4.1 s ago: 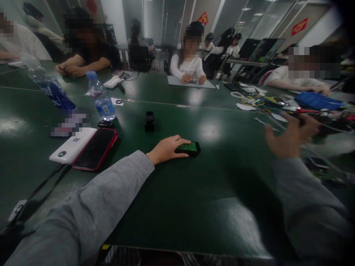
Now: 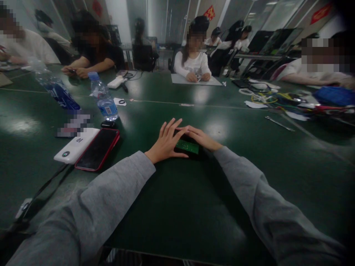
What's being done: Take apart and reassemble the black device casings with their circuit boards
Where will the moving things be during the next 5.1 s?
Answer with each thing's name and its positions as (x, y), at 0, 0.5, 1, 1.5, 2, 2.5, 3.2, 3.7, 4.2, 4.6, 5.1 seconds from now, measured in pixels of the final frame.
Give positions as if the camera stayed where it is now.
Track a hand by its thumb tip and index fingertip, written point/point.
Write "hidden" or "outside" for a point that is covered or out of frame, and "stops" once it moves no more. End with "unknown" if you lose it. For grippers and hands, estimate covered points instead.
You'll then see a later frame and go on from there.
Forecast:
black device casing: (187, 151) (181, 143) (173, 137) (167, 134) (163, 133) (163, 133) (166, 135) (166, 135) (166, 132) stops
black device casing: (182, 135) (182, 133) (181, 127) (179, 128) (178, 129) (181, 129) (182, 129) (184, 129) (179, 130) stops
green circuit board with small screen: (187, 147) (181, 140) (173, 133) (167, 132) (164, 131) (165, 131) (168, 133) (168, 134) (168, 130) stops
green circuit board with small screen: hidden hidden hidden hidden hidden hidden (178, 129) (185, 126) (179, 127) stops
left hand: (188, 158)/(188, 128) (183, 152)/(179, 122) (175, 134)/(163, 116) (175, 143)/(164, 120) (167, 141)/(165, 123) (167, 141)/(165, 124) (170, 144)/(169, 126) stops
right hand: (185, 132)/(177, 130) (186, 134)/(179, 128) (186, 135)/(182, 127) (177, 134)/(179, 126) (179, 135)/(182, 125) (177, 135)/(184, 124) (182, 135)/(185, 124) (189, 129)/(188, 129) (181, 132)/(179, 126) (184, 131)/(177, 130) (179, 134)/(177, 131)

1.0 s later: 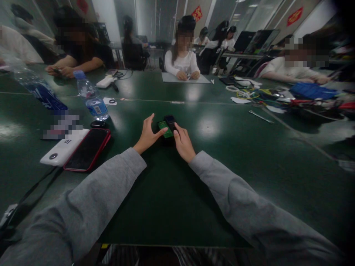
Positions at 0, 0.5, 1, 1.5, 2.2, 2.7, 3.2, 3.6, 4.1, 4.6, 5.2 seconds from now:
black device casing: (164, 133) (158, 131) (154, 130) (154, 130) (157, 131) (157, 132) (157, 129) stops
green circuit board with small screen: (164, 129) (158, 129) (155, 128) (156, 128) (159, 130) (159, 130) (158, 126) stops
green circuit board with small screen: hidden hidden hidden hidden (168, 126) (176, 122) (169, 123) stops
left hand: (166, 130)/(154, 113) (166, 139)/(154, 117) (158, 137)/(156, 120) (158, 137)/(156, 121) (161, 140)/(159, 123) (162, 140)/(159, 123) (161, 140)/(157, 121) (161, 139)/(157, 122) (161, 139)/(158, 122) stops
right hand: (175, 130)/(173, 123) (167, 130)/(170, 122) (170, 131)/(172, 122) (168, 131)/(174, 121) (173, 131)/(176, 120) (179, 125)/(179, 125) (171, 128)/(170, 122) (174, 127)/(168, 126) (169, 129)/(168, 128) stops

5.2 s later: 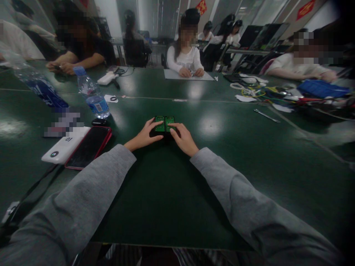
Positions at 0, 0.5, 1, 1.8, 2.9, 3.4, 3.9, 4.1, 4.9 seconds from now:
black device casing: (159, 126) (159, 126) (159, 126) (157, 123) (156, 125) (155, 124) (156, 124) (156, 123) (152, 120)
black device casing: (170, 126) (170, 126) (170, 126) (170, 126) (173, 125) (173, 125) (173, 125) (173, 125) (177, 122)
left hand: (163, 138)/(162, 122) (163, 139)/(162, 122) (158, 129)/(159, 120) (150, 125)/(153, 118) (152, 122)/(152, 119) (155, 123)/(151, 117) (161, 132)/(161, 123) (160, 131)/(160, 123) (150, 122)/(150, 116)
right hand: (171, 129)/(168, 126) (171, 130)/(168, 126) (172, 130)/(167, 127) (175, 129)/(169, 126) (180, 123)/(178, 124) (166, 137)/(169, 121) (168, 133)/(168, 124) (168, 134)/(169, 124) (182, 127)/(183, 121)

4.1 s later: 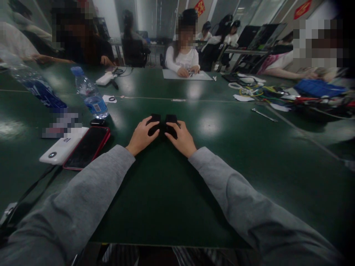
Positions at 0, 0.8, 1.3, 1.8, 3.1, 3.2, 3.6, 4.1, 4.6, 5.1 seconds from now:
black device casing: (154, 123) (151, 120) (148, 119) (149, 120) (150, 118) (150, 116) (152, 110) (160, 117) (160, 138) (160, 140)
black device casing: (171, 125) (176, 122) (180, 120) (180, 121) (174, 121) (174, 120) (175, 117) (180, 115) (176, 118) (171, 125)
left hand: (158, 131)/(159, 122) (149, 122)/(148, 116) (145, 121)/(145, 116) (149, 122)/(147, 115) (154, 129)/(155, 115) (154, 128)/(155, 114) (156, 126)/(158, 112) (158, 131)/(161, 122) (161, 141)/(168, 137) (164, 141)/(161, 139)
right hand: (166, 134)/(167, 124) (180, 127)/(181, 120) (186, 121)/(186, 120) (176, 125)/(185, 114) (172, 131)/(177, 115) (173, 130)/(177, 114) (174, 128)/(181, 112) (181, 124)/(185, 110) (179, 126)/(183, 113) (175, 131)/(176, 121)

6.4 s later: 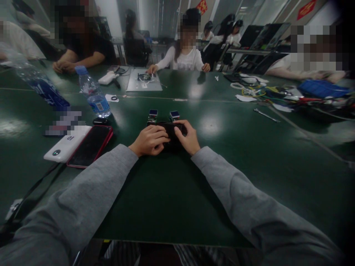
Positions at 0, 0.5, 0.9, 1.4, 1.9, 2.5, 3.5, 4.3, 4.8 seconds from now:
left hand: (161, 142)/(169, 141) (161, 142)/(167, 143) (161, 142)/(167, 144) (161, 142)/(167, 143) (161, 141)/(166, 143) (161, 141)/(167, 143) (160, 135)/(169, 133) stops
right hand: (175, 128)/(174, 124) (177, 128)/(176, 124) (177, 129)/(176, 124) (176, 129)/(176, 123) (178, 130)/(176, 122) (178, 131)/(175, 125) (175, 130)/(171, 129) stops

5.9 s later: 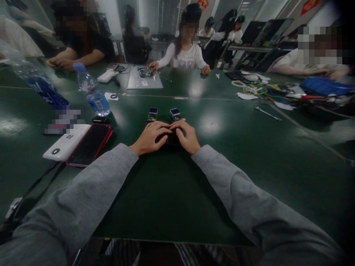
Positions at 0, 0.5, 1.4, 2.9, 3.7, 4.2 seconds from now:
green circuit board with small screen: (153, 115) (153, 115) (153, 114) (159, 114) stops
left hand: (167, 137)/(172, 133) (161, 126)/(166, 127) (158, 122)/(162, 120) (156, 126)/(163, 121) (149, 118)/(153, 113) (156, 123)/(160, 111)
right hand: (177, 129)/(172, 131) (180, 127)/(177, 122) (182, 121)/(173, 121) (178, 122)/(171, 120) (181, 122)/(179, 114) (180, 121)/(177, 115)

